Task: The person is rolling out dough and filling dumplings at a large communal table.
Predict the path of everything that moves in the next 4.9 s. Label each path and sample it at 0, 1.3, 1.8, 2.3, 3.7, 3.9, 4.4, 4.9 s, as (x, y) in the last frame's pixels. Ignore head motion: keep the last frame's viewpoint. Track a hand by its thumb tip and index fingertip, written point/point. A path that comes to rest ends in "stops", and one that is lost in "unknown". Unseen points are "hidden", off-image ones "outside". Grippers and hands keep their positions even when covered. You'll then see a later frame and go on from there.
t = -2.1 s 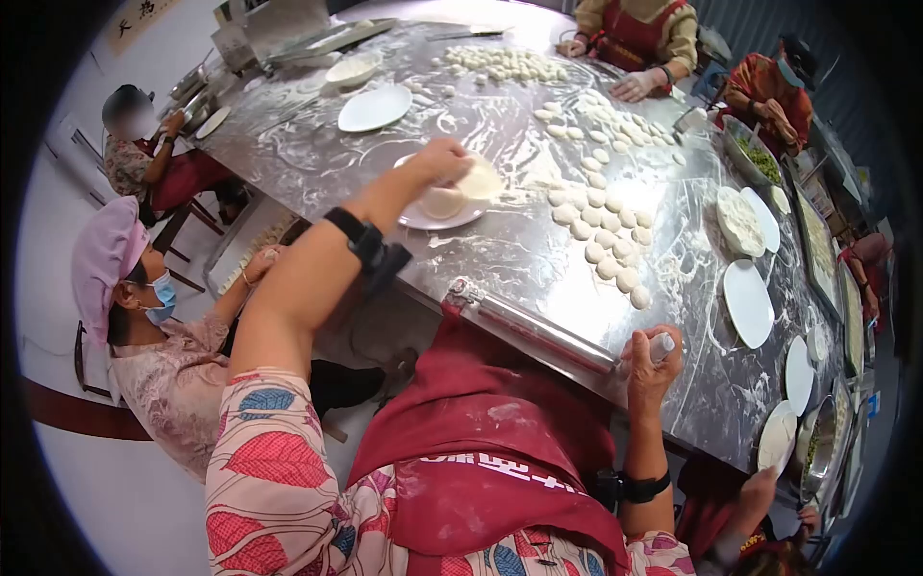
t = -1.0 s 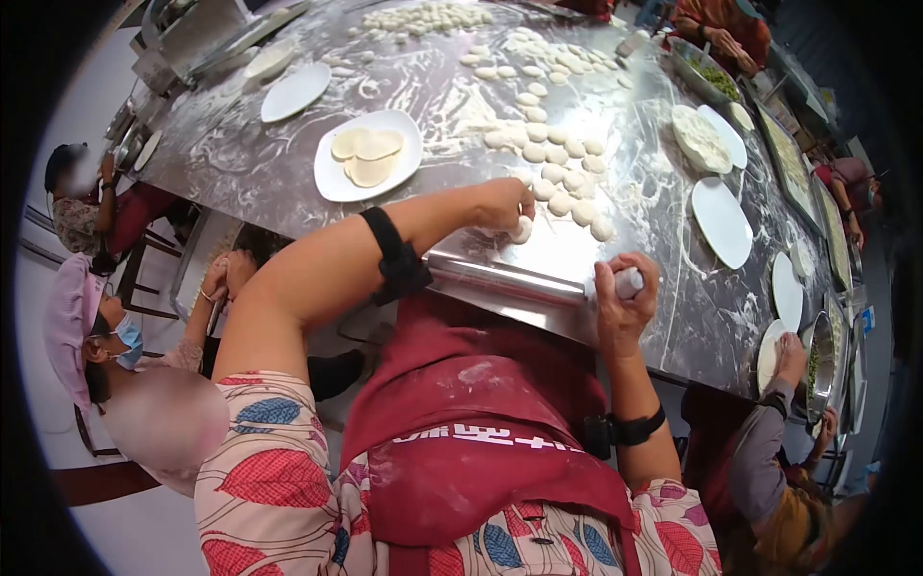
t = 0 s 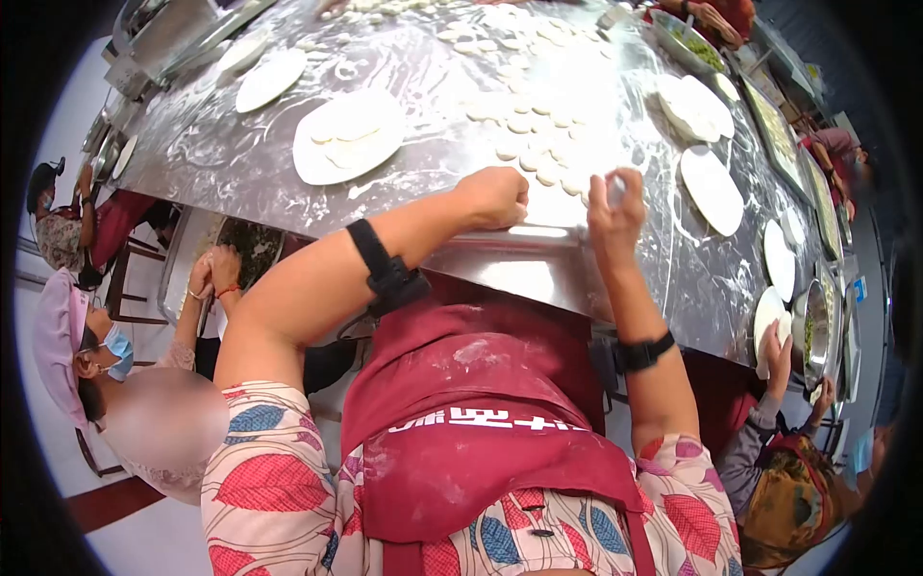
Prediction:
steel rolling pin with handle: (516, 236) (512, 223) (515, 225) (519, 238) (519, 241) (511, 260) (510, 255) (507, 252)
piece of dough: (519, 225) (532, 209) (536, 211) (539, 219) (541, 219) (533, 228) (528, 223) (524, 220)
right hand: (598, 179)/(612, 175) (589, 169)/(610, 160) (590, 170)/(612, 161) (594, 190)/(618, 181) (594, 192)/(619, 186) (597, 221)/(621, 214) (593, 217)/(618, 208) (597, 207)/(619, 201)

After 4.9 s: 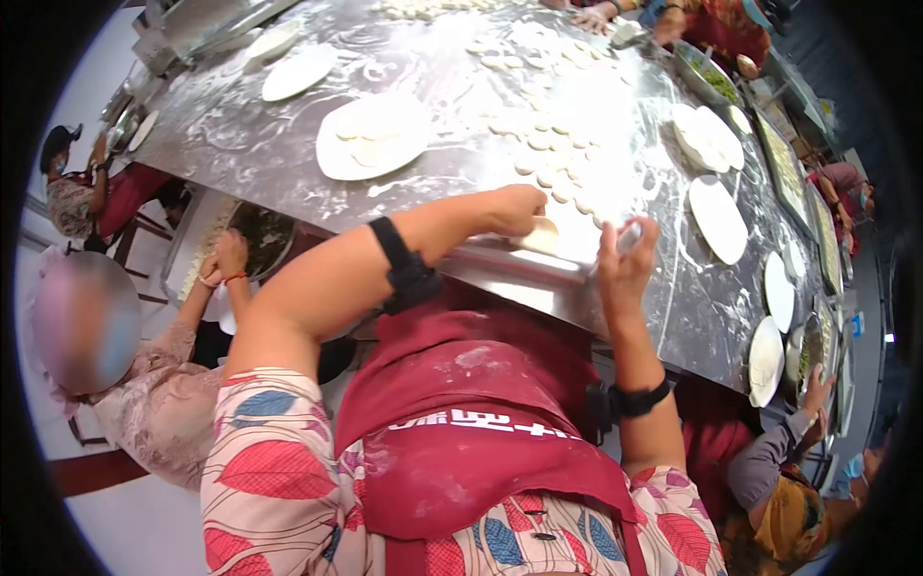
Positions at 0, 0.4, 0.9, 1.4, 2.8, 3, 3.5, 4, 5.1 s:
steel rolling pin with handle: (519, 264) (531, 272) (501, 267) (510, 272) (522, 263) (523, 259) (523, 243) (524, 240) (526, 236)
piece of dough: (537, 235) (541, 238) (388, 128) (373, 142) (373, 142) (373, 142) hidden hidden hidden
piece of dough: hidden hidden hidden (518, 126) (524, 235) (528, 238) (531, 232) (535, 228) (538, 227)
left hand: (534, 228)/(535, 224) (535, 239)/(534, 224) (395, 100)/(392, 86) (505, 135)/(506, 118) (524, 225)/(531, 219) (530, 229)/(530, 225) (535, 227)/(530, 222) (535, 223)/(535, 219) (543, 220)/(536, 216)
right hand: (609, 227)/(630, 223) (607, 254)/(624, 248) (610, 258)/(630, 254) (603, 262)/(626, 253) (614, 227)/(622, 233) (616, 204)/(624, 211) (604, 195)/(619, 198) (603, 190)/(620, 190) (603, 188)/(621, 186)

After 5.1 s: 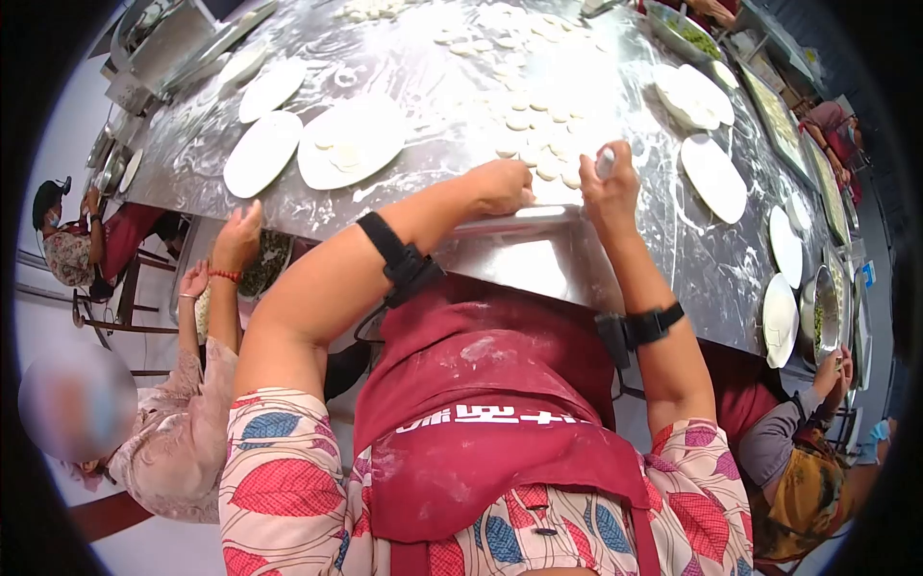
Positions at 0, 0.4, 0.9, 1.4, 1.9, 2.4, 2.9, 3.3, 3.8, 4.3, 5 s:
steel rolling pin with handle: (513, 219) (511, 219) (514, 218) (514, 220) (516, 220) (514, 223) (513, 221) (506, 251) (486, 253) (486, 254) (503, 260)
white plate: (263, 153) (263, 153) (263, 153) (263, 153) (263, 153) (263, 153) (263, 153) (263, 153) (263, 153) (296, 148) (373, 128)
piece of dough: (528, 207) (531, 207) (536, 208) (531, 228) (536, 210) (534, 214) (530, 210) (511, 200) (366, 119) stops
left hand: (529, 200)/(523, 197) (531, 207)/(523, 203) (536, 204)/(526, 202) (535, 206)/(532, 199) (533, 209)/(530, 204) (532, 207)/(531, 202) (527, 203)/(523, 198) (507, 194)/(505, 173) (240, 150)/(228, 155) (278, 180)/(274, 173) (515, 148)/(512, 128)
right hand: (586, 160)/(604, 155) (590, 160)/(608, 155) (592, 168)/(610, 162) (590, 167)/(608, 162) (587, 162)/(606, 158) (588, 166)/(606, 162) (590, 164)/(608, 155) (595, 225)/(612, 221) (598, 234)/(614, 233) (602, 225)/(615, 222) (600, 234)/(616, 232)

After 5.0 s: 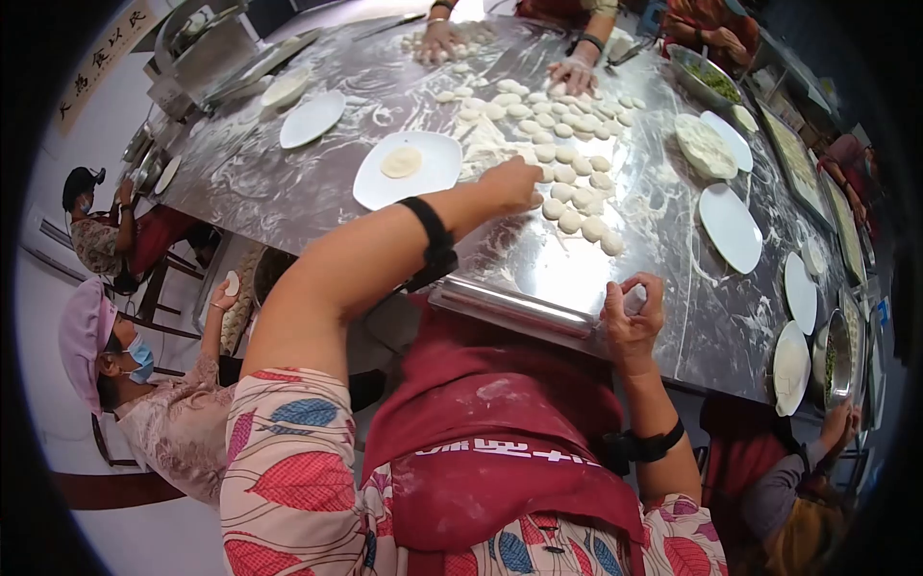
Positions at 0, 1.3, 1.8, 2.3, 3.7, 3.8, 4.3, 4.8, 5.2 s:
steel rolling pin with handle: (519, 308) (518, 296) (520, 302) (527, 308) (531, 268) (529, 296) (525, 308) stops
piece of dough: (534, 197) (540, 265) (540, 265) (534, 277) (545, 259) (540, 272) (546, 272) stops
left hand: (538, 200)/(536, 181) (503, 164)/(509, 146) (515, 225)/(529, 216) (550, 271)/(541, 251) (545, 253)/(543, 250) (533, 257)/(532, 253) (536, 265)/(535, 263) (543, 270)/(536, 266) (544, 262)/(540, 256)
right hand: (612, 288)/(627, 286) (613, 275)/(627, 276) (614, 282)/(627, 282) (614, 280)/(627, 280) (604, 215)/(620, 208) (613, 261)/(628, 255) (613, 278)/(628, 273) (612, 280)/(627, 276) (612, 285)/(625, 283)

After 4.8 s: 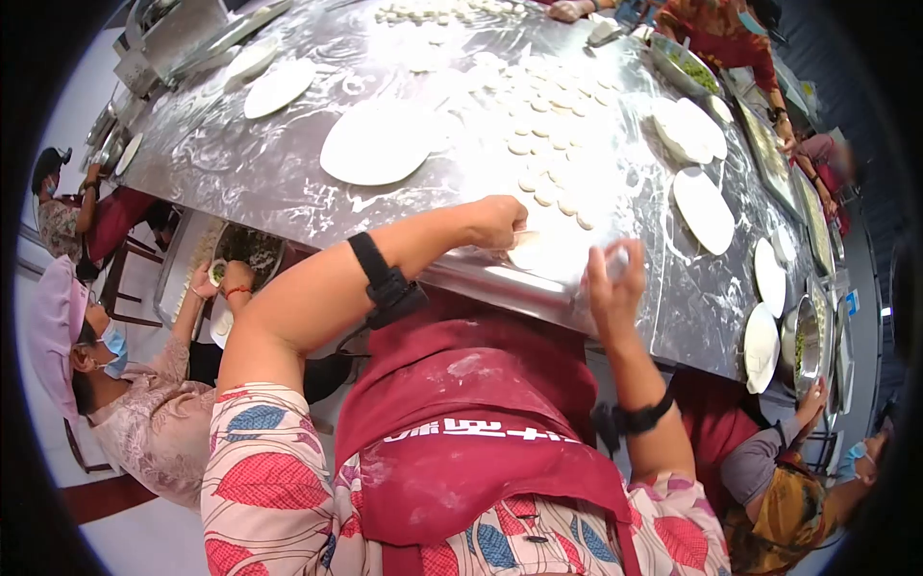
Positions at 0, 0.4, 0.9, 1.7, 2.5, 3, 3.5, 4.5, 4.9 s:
steel rolling pin with handle: (505, 276) (502, 280) (503, 280) (510, 253) (492, 272) (506, 280) (512, 263) (511, 255) (511, 252)
piece of dough: (528, 249) (526, 244) (525, 243) (528, 233) (440, 167) (386, 132) (386, 132) hidden hidden
piece of dough: hidden hidden hidden hidden (533, 181) (550, 194) (522, 238) (523, 239) (531, 236)
left hand: (520, 242)/(513, 238) (521, 234)/(517, 228) (514, 232)/(515, 229) (522, 232)/(517, 227) (450, 132)/(446, 129) (538, 189)/(527, 169) (520, 231)/(520, 227) stops
right hand: (593, 254)/(608, 251) (594, 259)/(607, 257) (594, 252)/(608, 252) (590, 204)/(609, 199) (597, 252)/(611, 253) (593, 259)/(610, 259) (595, 216)/(614, 211) (592, 218)/(607, 211) (589, 202)/(605, 200)

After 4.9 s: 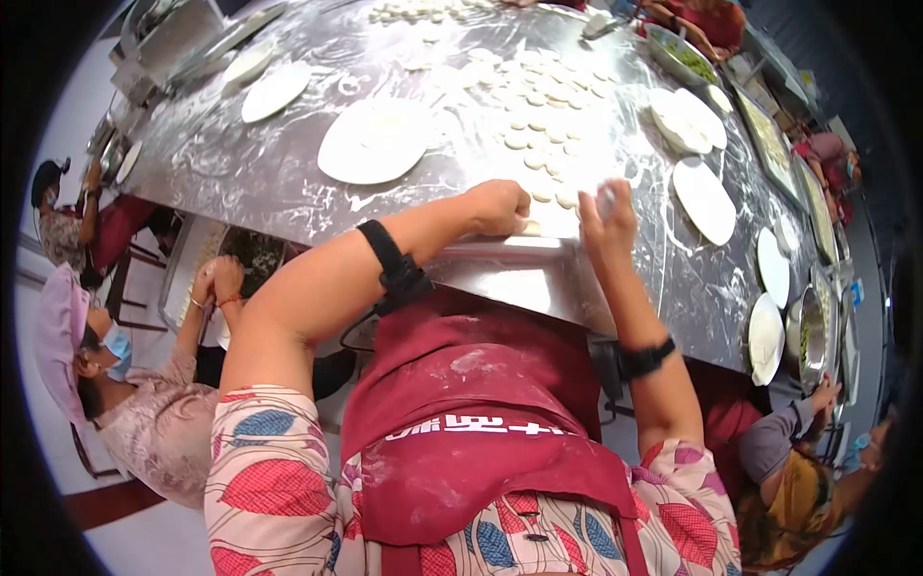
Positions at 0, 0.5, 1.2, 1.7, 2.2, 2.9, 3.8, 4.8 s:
steel rolling pin with handle: (509, 246) (511, 268) (511, 243) (510, 239) (510, 236) (501, 275) (484, 276) (523, 282)
piece of dough: (528, 229) (520, 242) (529, 229) (526, 229) (528, 227) (505, 238) (380, 136) (372, 125)
left hand: (517, 224)/(518, 218) (525, 230)/(516, 226) (520, 223)/(521, 220) (527, 224)/(525, 220) (530, 220)/(526, 214) (516, 220)/(515, 217) (400, 120)/(395, 127) (555, 206)/(555, 185)
right hand: (587, 194)/(603, 191) (590, 233)/(606, 227) (583, 186)/(599, 182) (579, 178)/(598, 173) (580, 181)/(597, 177) (589, 238)/(607, 235) (592, 259)/(608, 254) (595, 250)/(619, 249)

